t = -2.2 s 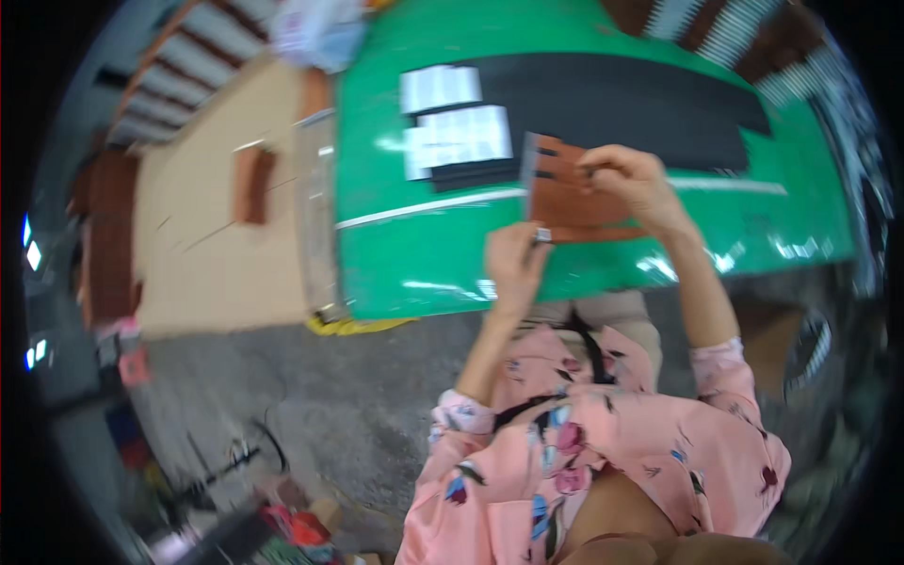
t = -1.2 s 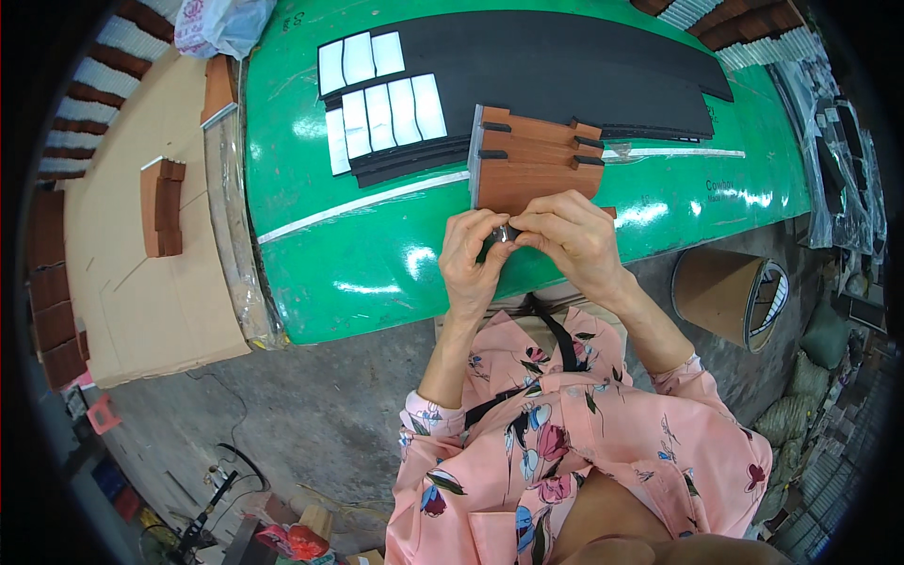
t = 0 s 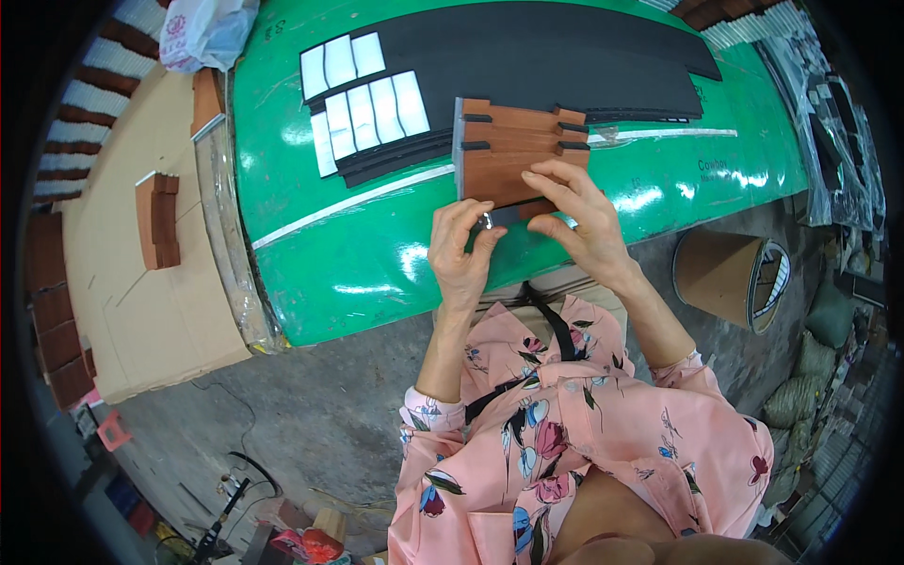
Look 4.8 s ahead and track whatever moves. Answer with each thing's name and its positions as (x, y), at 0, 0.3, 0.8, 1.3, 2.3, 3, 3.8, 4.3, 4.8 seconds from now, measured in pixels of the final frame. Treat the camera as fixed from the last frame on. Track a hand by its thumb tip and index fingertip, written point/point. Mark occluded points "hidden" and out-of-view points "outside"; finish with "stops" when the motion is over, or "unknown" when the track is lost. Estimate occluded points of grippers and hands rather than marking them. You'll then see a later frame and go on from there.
narrow brown wood-grain strip: (534, 210) (550, 202) (543, 209) (543, 214) (538, 205) (524, 212) (521, 213) (520, 214) (527, 208)
small black adhesive pad: hidden hidden hidden (367, 46) (577, 120) (579, 201) (574, 203) (571, 204) (576, 198)
left hand: (504, 226)/(485, 206) (501, 222)/(496, 207) (492, 232)/(508, 211) (505, 240)/(516, 221) (484, 225)/(499, 210) (549, 229)/(558, 202) (549, 230)/(559, 206) (547, 229)/(557, 207) (541, 228)/(556, 201)
right hand: (529, 226)/(525, 190) (534, 230)/(522, 210) (485, 89)/(480, 86) (375, 48)/(378, 41) (583, 121)/(559, 121) (592, 211)/(594, 189) (588, 211)/(587, 193) (585, 213)/(582, 194) (586, 213)/(587, 187)

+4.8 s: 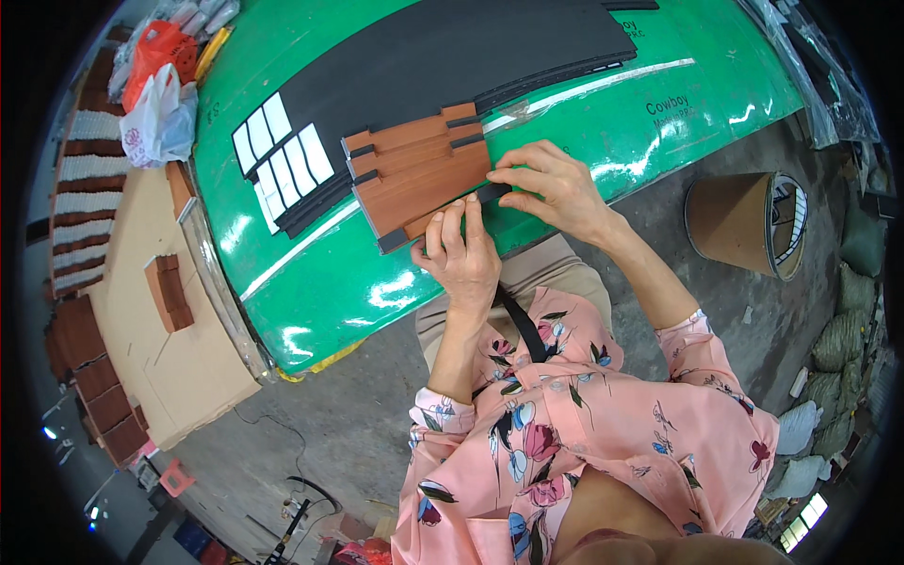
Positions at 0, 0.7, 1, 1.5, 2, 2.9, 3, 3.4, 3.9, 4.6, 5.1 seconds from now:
right hand: (505, 204)/(496, 178) (509, 200)/(495, 179) (507, 201)/(495, 181) (506, 202)/(496, 183) (508, 200)/(496, 180) (502, 201)/(492, 180) (502, 199)/(492, 179) (522, 189)/(512, 162) (508, 187)/(505, 172) (510, 187)/(508, 173) (525, 190)/(513, 167)

